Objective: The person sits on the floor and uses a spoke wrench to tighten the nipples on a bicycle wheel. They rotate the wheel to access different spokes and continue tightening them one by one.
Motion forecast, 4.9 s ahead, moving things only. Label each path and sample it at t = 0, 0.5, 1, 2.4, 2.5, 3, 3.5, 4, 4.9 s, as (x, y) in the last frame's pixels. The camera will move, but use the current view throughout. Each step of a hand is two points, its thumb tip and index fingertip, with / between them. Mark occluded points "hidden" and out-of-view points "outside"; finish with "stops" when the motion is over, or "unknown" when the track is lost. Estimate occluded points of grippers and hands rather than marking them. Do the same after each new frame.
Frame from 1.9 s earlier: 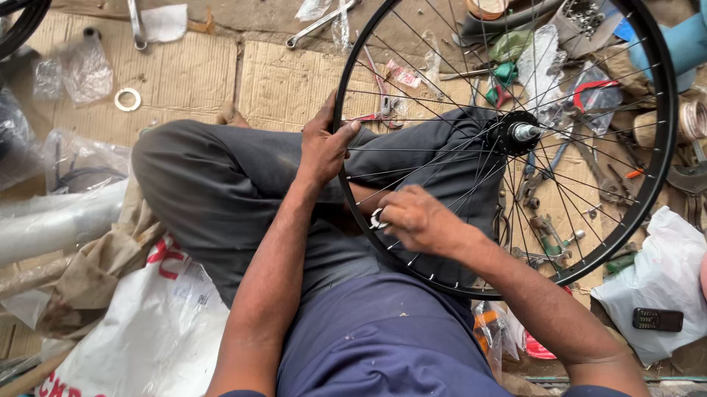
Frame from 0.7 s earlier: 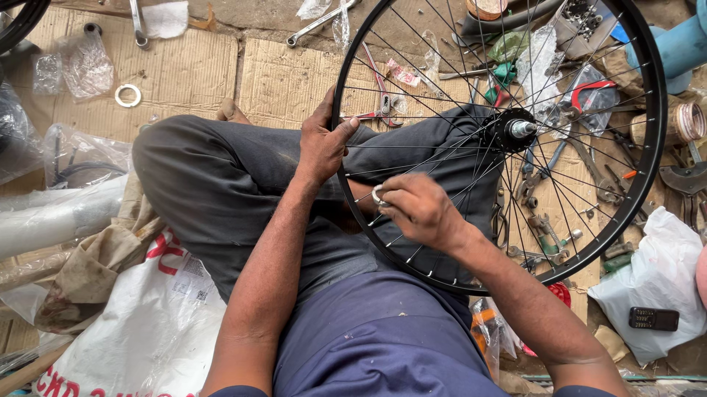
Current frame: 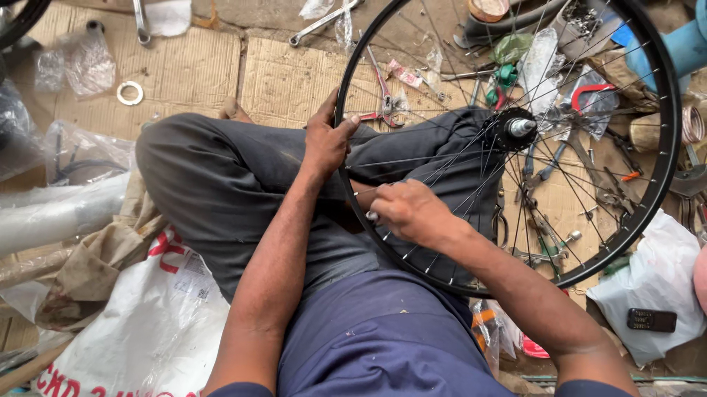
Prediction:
right hand: (379, 218)/(377, 211) (384, 211)/(376, 203) (388, 210)/(386, 209) (389, 232)/(387, 222) (391, 212)/(384, 204) (389, 225)/(387, 217) (390, 230)/(386, 222) (392, 231)/(386, 226) (382, 217)/(394, 208)

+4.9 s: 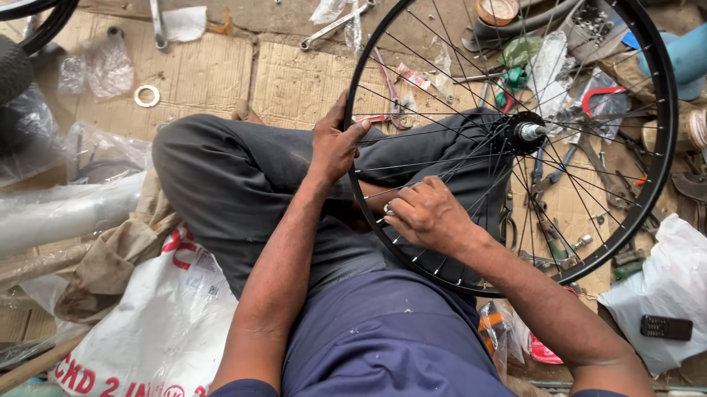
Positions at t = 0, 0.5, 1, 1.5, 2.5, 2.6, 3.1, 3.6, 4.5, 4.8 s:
right hand: (388, 219)/(400, 211) (388, 215)/(399, 212) (392, 217)/(387, 209) (408, 212)/(403, 203) (389, 219)/(380, 200) (392, 219)/(391, 209) (389, 220)/(385, 208) (397, 231)/(390, 219) (393, 231)/(396, 224) (389, 224)/(384, 208)

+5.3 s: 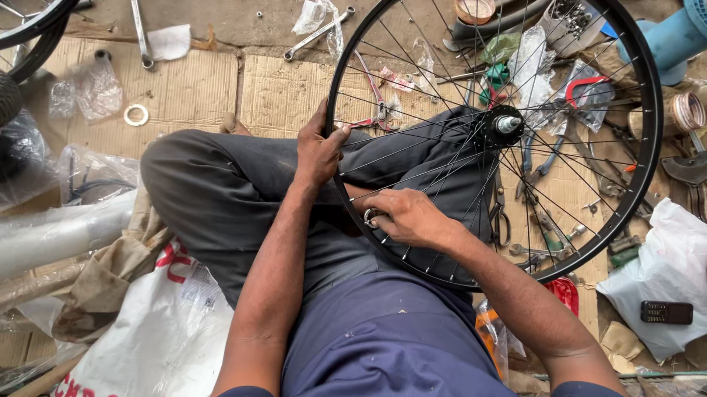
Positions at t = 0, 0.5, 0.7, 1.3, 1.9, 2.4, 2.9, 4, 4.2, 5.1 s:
right hand: (376, 221)/(361, 207) (375, 217)/(360, 207) (375, 220)/(367, 208) (380, 223)/(376, 216) (384, 229)/(375, 209) (385, 229)/(376, 211) (387, 223)/(377, 210) (383, 229)/(379, 222) (384, 220)/(381, 210) (378, 223)/(383, 214)

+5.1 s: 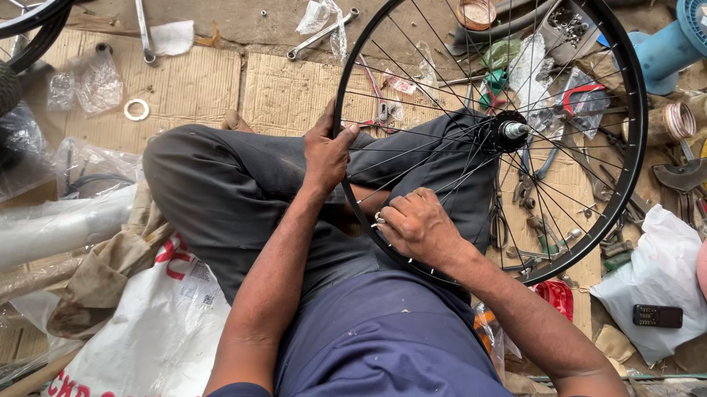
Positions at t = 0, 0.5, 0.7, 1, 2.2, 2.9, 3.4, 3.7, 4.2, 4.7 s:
round silver spoke wrench: (381, 218) (382, 220) (382, 206) (372, 203) (373, 223) (375, 223) (373, 221) (374, 224) (385, 202) (374, 214)
right hand: (382, 226)/(388, 217) (384, 226)/(390, 220) (386, 215)/(387, 206) (383, 207)/(374, 198) (385, 219)/(371, 207) (384, 236)/(363, 213) (383, 238)/(366, 214) (382, 216)/(372, 207) (389, 216)/(387, 203) (373, 225)/(379, 212)

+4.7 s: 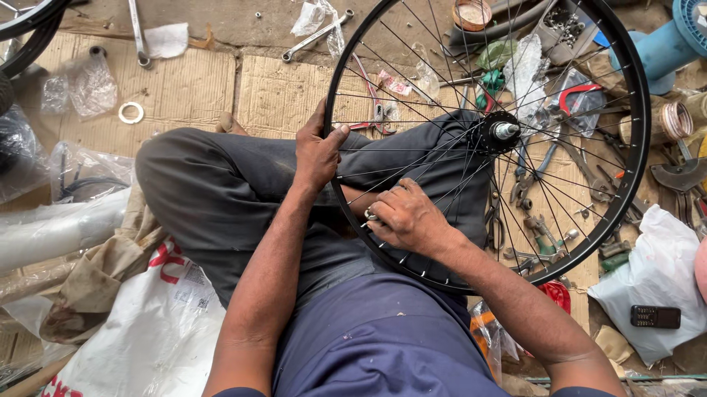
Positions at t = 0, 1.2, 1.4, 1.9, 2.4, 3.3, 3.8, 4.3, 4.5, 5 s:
round silver spoke wrench: (371, 214) (369, 191) (368, 199) (365, 216) (364, 218) (367, 220) (367, 219) (366, 219) (368, 219) (360, 194)
right hand: (370, 226)/(376, 212) (381, 191)/(371, 187) (360, 211)/(353, 197) (380, 220)/(368, 207) (376, 213)/(370, 208) (378, 217)/(372, 210) (376, 217)/(365, 208) (375, 213)/(372, 210) (378, 232)/(373, 215) (365, 196)/(360, 188)

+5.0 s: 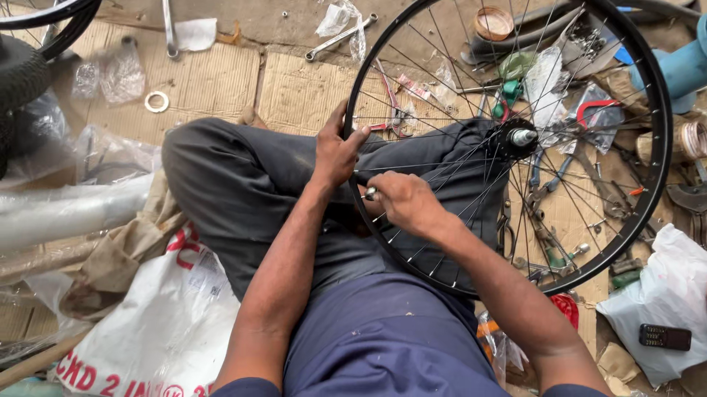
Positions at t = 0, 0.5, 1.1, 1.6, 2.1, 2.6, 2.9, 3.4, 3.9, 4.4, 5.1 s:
round silver spoke wrench: (371, 193) (381, 217) (380, 215) (380, 215) (380, 215) (387, 223) (405, 199) (379, 214) stops
right hand: (376, 195)/(372, 187) (387, 231)/(371, 207) (387, 232)/(386, 219) (387, 230)/(388, 221) (386, 232)/(387, 219) (394, 237)/(392, 227) (419, 211)/(410, 201) (387, 206)/(385, 204) (391, 212)/(387, 204) (391, 205)/(385, 200) (387, 228)/(384, 205)

